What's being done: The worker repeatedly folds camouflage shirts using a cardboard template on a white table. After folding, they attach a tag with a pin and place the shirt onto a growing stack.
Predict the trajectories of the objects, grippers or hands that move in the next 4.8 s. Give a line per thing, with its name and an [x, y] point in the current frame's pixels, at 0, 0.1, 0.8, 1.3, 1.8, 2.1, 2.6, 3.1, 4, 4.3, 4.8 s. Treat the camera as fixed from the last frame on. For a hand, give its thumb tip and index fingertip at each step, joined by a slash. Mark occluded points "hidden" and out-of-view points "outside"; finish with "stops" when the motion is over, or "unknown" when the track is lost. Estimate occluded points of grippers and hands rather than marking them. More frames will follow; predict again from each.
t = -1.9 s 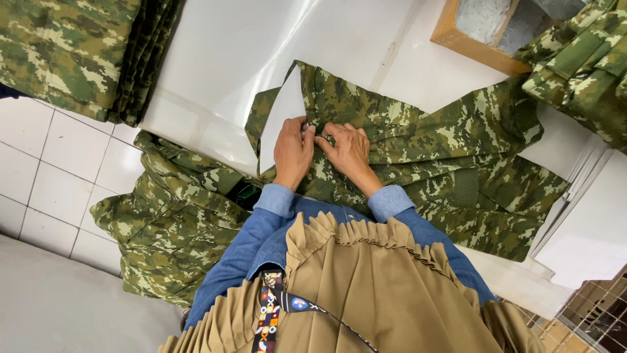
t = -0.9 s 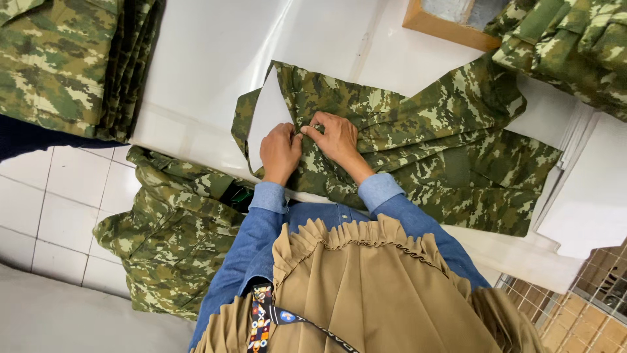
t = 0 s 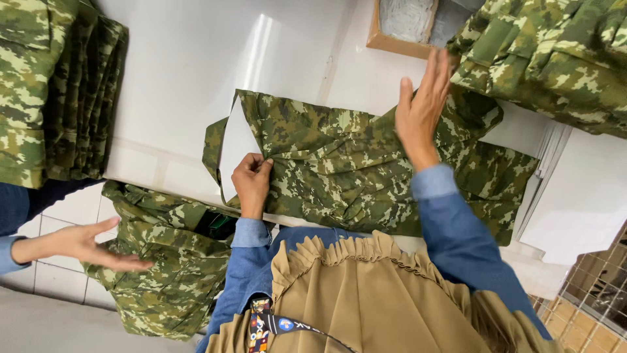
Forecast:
camouflage shirt: [372, 169] [375, 169] [375, 169] [374, 168] [361, 169] [357, 168] [353, 150] [376, 158] stops
clear plastic clip: hidden hidden hidden hidden [277, 165] [271, 168] [261, 165] stops
right hand: [406, 87]/[429, 61] [408, 73]/[439, 41] [517, 89]/[524, 79] [478, 126]/[480, 116] [283, 172]/[290, 169] [279, 171]/[284, 170] [266, 165]/[270, 166] [266, 160]/[267, 161] stops

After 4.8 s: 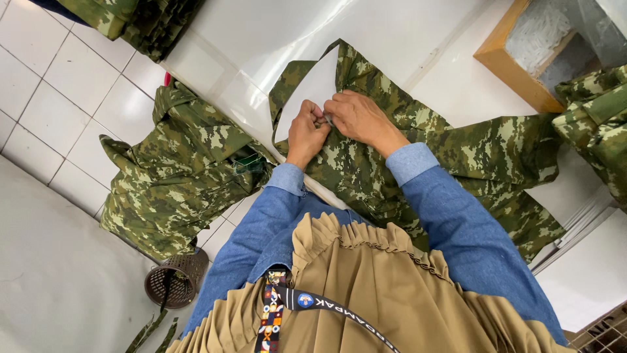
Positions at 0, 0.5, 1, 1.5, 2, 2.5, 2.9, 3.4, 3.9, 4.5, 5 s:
camouflage shirt: [443, 162] [443, 164] [447, 166] [445, 163] [447, 176] [417, 168] [429, 168] [429, 168] [436, 170] [432, 162] [429, 167]
clear plastic clip: [328, 120] [330, 120] [333, 124] [334, 124] [336, 120] [342, 106] stops
left hand: [327, 132]/[321, 122] [327, 133]/[322, 122] [327, 130]/[321, 123] [329, 127]/[320, 124] [327, 126]/[321, 119] [374, 186]/[386, 175] [398, 188]/[411, 167] [389, 189]/[390, 182] [398, 177]/[397, 172] [398, 176]/[416, 166] [387, 179]/[383, 177]
right hand: [336, 120]/[335, 122] [336, 120]/[337, 119] [346, 121]/[335, 127] [341, 121]/[339, 128] [386, 164]/[397, 141] [529, 177]/[571, 193] [516, 173]/[557, 171] [424, 200]/[431, 202] [479, 225]/[493, 236] [524, 162]/[554, 164] [510, 281]/[519, 281]

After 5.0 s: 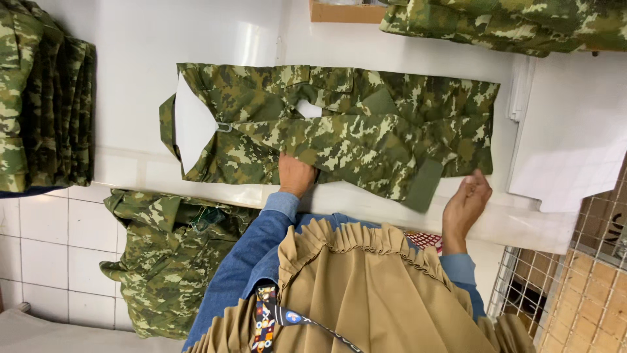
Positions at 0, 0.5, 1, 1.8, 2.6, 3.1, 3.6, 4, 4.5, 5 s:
camouflage shirt: [333, 127] [334, 123] [331, 120] [316, 124] [322, 131] [322, 125] [319, 122] [317, 123] [314, 118] [322, 119]
left hand: [314, 160]/[310, 160] [309, 157]/[305, 139] [307, 148]/[300, 143] [291, 162]/[273, 134] [323, 172]/[307, 115] [323, 166]/[303, 108] [323, 166]/[301, 108] [322, 165]/[301, 106] [321, 160]/[299, 104] [316, 162]/[303, 107]
right hand: [465, 178]/[476, 173] [470, 142]/[477, 148] [444, 124]/[450, 127] [332, 111]/[331, 98] [307, 121]/[311, 125] [305, 133]/[307, 120] [325, 121]/[328, 119] [318, 98]/[324, 101] [312, 123]/[306, 111] [308, 132]/[300, 111]

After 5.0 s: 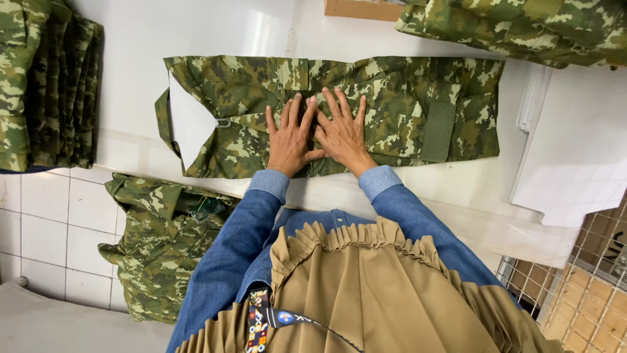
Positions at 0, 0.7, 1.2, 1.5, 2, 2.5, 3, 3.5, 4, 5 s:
camouflage shirt: [331, 116] [341, 112] [334, 115] [334, 116] [333, 112] [234, 105] [270, 94] [267, 99] [254, 92] [257, 89]
white cardboard template: [189, 120] [189, 120] [189, 120] [191, 124] [172, 122] [183, 156] [180, 98] [201, 88] [190, 86] hidden
left hand: [322, 159]/[314, 102] [330, 158]/[310, 103] [330, 160]/[310, 106] [330, 161]/[308, 105] [328, 158]/[329, 117] [273, 162]/[263, 138] [270, 168]/[269, 154] [232, 104]/[225, 107] [212, 90]/[218, 95] [191, 80]/[201, 88]
right hand: [316, 128]/[310, 106] [484, 125]/[522, 115] [467, 128]/[487, 129] [483, 126]/[497, 131] [415, 139]/[436, 155] [164, 144]/[177, 145] [336, 86]/[346, 90] [286, 35]/[289, 28] [264, 25]/[270, 30] [275, 26]/[287, 41]

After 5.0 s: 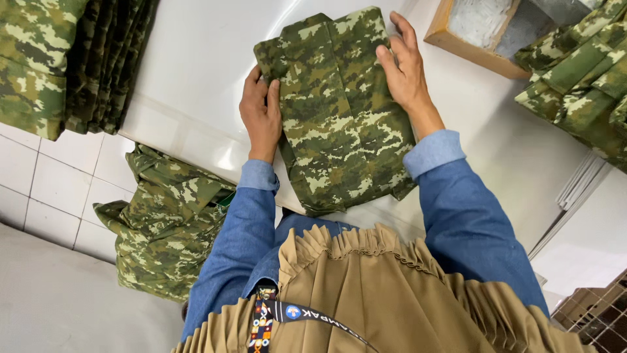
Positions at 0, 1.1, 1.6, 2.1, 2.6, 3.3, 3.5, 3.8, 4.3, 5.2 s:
camouflage shirt: [338, 113] [348, 137] [391, 170] [389, 161] [392, 158] [393, 170] [392, 166] [390, 169] [402, 170] [395, 164]
white cardboard template: hidden hidden hidden hidden hidden hidden hidden [349, 103] [366, 104] [400, 107]
left hand: [275, 88]/[278, 94] [322, 185]/[311, 163] [339, 211]/[337, 191] [358, 239]/[344, 198] [358, 227]/[346, 196] [365, 222]/[346, 184] [363, 160]/[350, 163] [383, 149]/[370, 131] [385, 155]/[360, 155] [401, 112]/[371, 126]
right hand: [381, 53]/[381, 66] [371, 198]/[367, 158] [374, 264]/[378, 230] [377, 236]/[383, 212] [372, 245]/[377, 213] [376, 146]/[392, 113] [373, 146]/[392, 113] [383, 140]/[398, 112] [403, 130]/[406, 91] [422, 129]/[433, 132]

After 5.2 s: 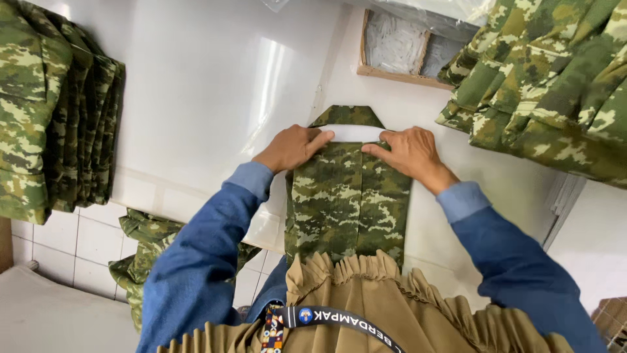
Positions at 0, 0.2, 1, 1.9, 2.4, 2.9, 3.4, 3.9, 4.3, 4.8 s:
camouflage shirt: [348, 191] [349, 188] [343, 199] [341, 191] [341, 194] [333, 193] [334, 195] [336, 194] stops
white cardboard template: [351, 133] [347, 135] [349, 139] [341, 131] [341, 134] [352, 133] [359, 133] [365, 134] [359, 133] [356, 131]
left hand: [336, 144]/[320, 158] [320, 161]/[303, 152] [303, 145]/[304, 150] [300, 147]/[293, 148] [296, 141]/[294, 149] stops
right hand: [368, 154]/[387, 152] [380, 146]/[393, 154] [313, 155]/[315, 137] [363, 69]/[367, 54] [376, 37]/[379, 30] [297, 146]/[298, 147] [298, 138]/[297, 142] [294, 132]/[293, 129] [297, 130]/[296, 132] [299, 149]/[294, 141]

